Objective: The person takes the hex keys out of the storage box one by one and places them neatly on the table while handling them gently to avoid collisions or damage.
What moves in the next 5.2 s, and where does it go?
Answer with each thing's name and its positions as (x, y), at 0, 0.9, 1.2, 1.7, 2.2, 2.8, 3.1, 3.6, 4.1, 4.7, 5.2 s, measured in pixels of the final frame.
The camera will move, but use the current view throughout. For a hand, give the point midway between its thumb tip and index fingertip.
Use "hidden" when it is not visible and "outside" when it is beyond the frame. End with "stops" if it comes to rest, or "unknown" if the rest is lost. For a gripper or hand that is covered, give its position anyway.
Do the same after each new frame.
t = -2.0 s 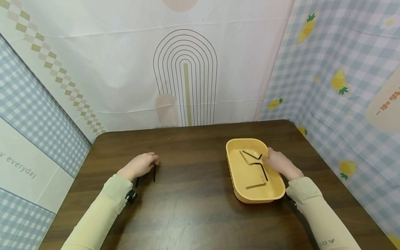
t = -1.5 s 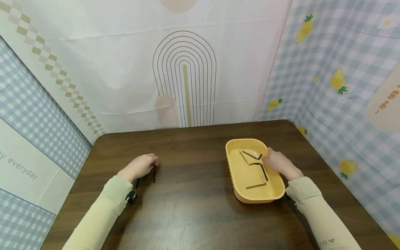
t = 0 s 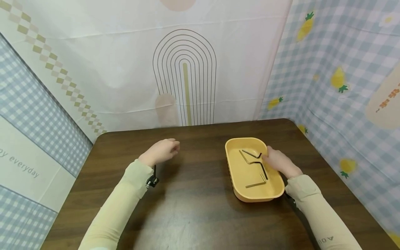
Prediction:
gold hex key: (245, 158) (245, 158) (245, 158) (245, 158) hidden hidden hidden (250, 166) (249, 170) (251, 180) (253, 176)
left hand: (179, 152) (227, 143) (236, 147) (244, 158) (248, 163) (249, 164) (251, 163) (248, 166) (249, 169) (248, 177) (247, 177)

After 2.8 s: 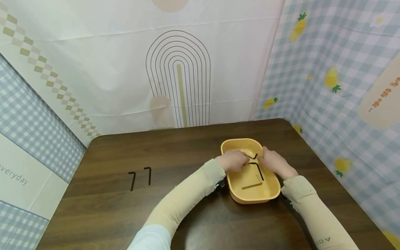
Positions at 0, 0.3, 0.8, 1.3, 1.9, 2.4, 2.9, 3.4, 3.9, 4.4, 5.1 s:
gold hex key: hidden hidden (246, 167) (245, 171) (247, 181) (249, 178) (250, 175) (247, 177) (247, 178) (249, 179) (255, 178)
left hand: (245, 165) (246, 165) (244, 167) (245, 171) (244, 178) (243, 179) (245, 175) (240, 174) (240, 173) (245, 169) (256, 169)

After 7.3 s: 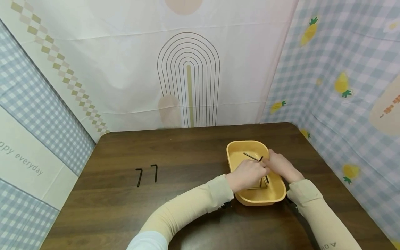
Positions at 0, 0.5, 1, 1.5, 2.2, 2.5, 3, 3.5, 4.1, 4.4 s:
gold hex key: (261, 182) (262, 179) (260, 167) (251, 152) (227, 143) (215, 141) (193, 140) (176, 149) (174, 159) (173, 169)
left hand: (263, 172) (265, 169) (264, 158) (252, 144) (227, 136) (214, 134) (192, 135) (175, 145) (172, 158) (173, 161)

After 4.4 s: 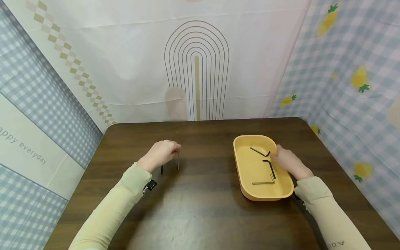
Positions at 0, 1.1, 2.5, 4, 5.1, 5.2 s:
left hand: (178, 154) (181, 156) (181, 157) (180, 157) (201, 145) (206, 144)

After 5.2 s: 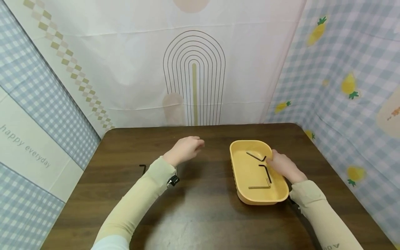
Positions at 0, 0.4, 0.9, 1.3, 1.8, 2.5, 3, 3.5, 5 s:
left hand: (203, 149) (223, 150) (239, 155) (246, 153) (257, 148) (265, 157) (266, 161) (266, 160) (260, 164)
right hand: (270, 155) (270, 156) (269, 153) (272, 153) (274, 157) (273, 162) stops

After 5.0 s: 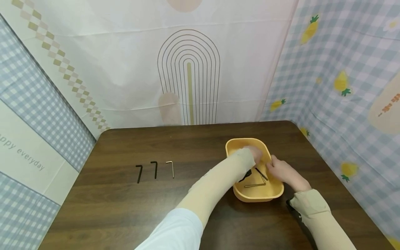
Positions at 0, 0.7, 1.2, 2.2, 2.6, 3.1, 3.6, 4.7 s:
black hex key: hidden hidden hidden (238, 127) (210, 119) (176, 118) (167, 121) (178, 157)
left hand: (256, 162) (259, 162) (267, 161) (238, 130) (211, 122) (178, 122) (168, 125) (180, 151)

